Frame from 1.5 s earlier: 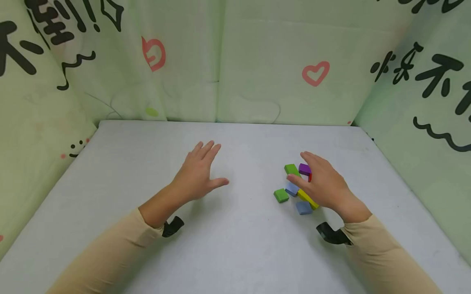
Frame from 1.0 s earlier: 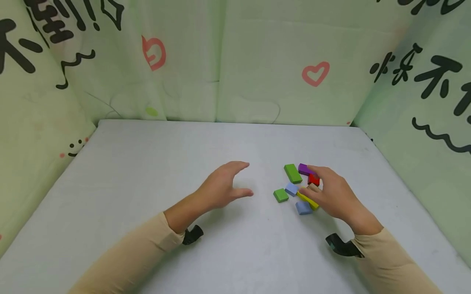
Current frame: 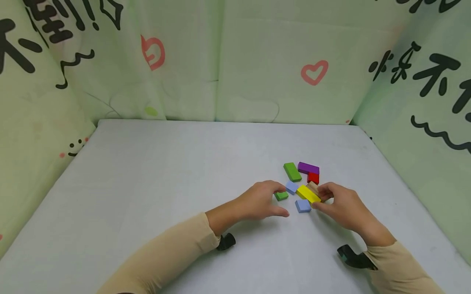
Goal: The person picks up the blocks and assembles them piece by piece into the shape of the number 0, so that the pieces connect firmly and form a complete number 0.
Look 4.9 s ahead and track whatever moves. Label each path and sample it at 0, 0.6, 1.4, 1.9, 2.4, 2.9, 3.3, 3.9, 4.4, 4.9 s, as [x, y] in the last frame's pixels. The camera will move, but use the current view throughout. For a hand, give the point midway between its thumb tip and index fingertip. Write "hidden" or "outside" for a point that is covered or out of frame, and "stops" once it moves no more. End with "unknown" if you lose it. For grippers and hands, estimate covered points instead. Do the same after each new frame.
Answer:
yellow rectangular block: [308, 195] [309, 195] [308, 195] [311, 194] [313, 196] [313, 195] [313, 199] [312, 207] [311, 214] [308, 217]
light blue square block: [303, 206] [303, 206] [303, 206] [303, 206] [305, 205] [305, 206] [300, 208] [288, 214] [284, 216] [285, 211]
small green square block: [281, 195] [281, 191] [280, 185] stops
left hand: [293, 201] [298, 206] [302, 205] [309, 202] [310, 204] [310, 203] [304, 204] [293, 211] [288, 213] [291, 206]
right hand: [318, 199] [319, 201] [319, 197] [320, 195] [318, 195] [317, 195] [319, 199] [318, 207] [317, 212] [313, 215]

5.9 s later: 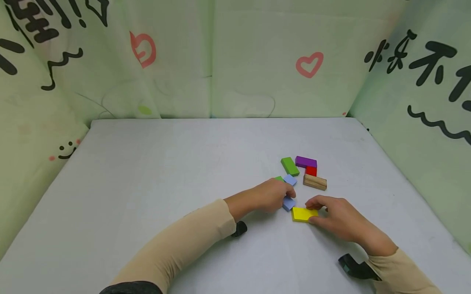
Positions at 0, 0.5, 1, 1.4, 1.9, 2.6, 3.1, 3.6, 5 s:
left hand: [294, 198] [296, 199] [296, 198] [296, 197] [300, 204] stops

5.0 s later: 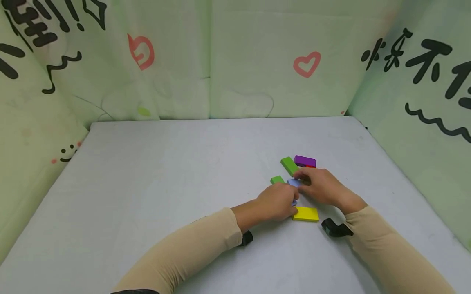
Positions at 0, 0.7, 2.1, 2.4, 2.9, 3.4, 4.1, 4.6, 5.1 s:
light blue square block: [294, 183] [303, 192] [315, 195] [315, 195] [317, 198] [317, 201] stops
right hand: [301, 182] [310, 191] [321, 192] [320, 193] [321, 195] [321, 198] stops

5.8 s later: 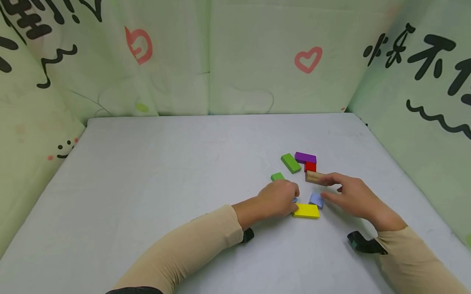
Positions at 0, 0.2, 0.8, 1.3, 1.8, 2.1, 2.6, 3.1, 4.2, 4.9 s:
right hand: [324, 187] [324, 184] [321, 178] [322, 177] [324, 179] [323, 179] [325, 178] [323, 179] [319, 178] [318, 179]

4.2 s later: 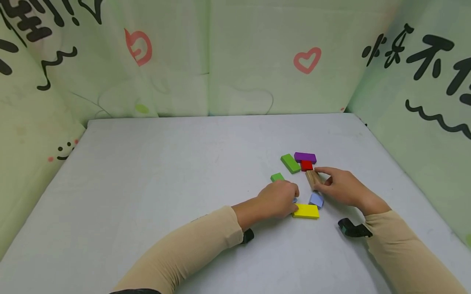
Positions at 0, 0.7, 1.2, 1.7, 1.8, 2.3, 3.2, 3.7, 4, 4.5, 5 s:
right hand: [319, 178] [317, 179] [317, 180] [316, 181] [316, 181] [316, 181] [317, 180] [315, 173] [314, 170] [313, 166] [313, 162]

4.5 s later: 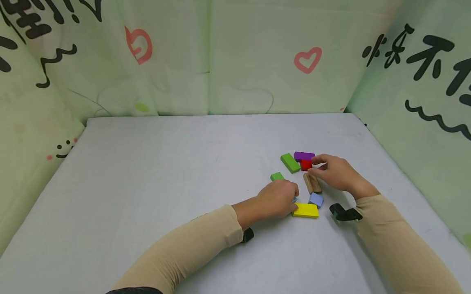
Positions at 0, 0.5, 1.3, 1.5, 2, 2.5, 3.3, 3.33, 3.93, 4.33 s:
right hand: [313, 166] [312, 162] [306, 161] [304, 161] [305, 161] [306, 162] stops

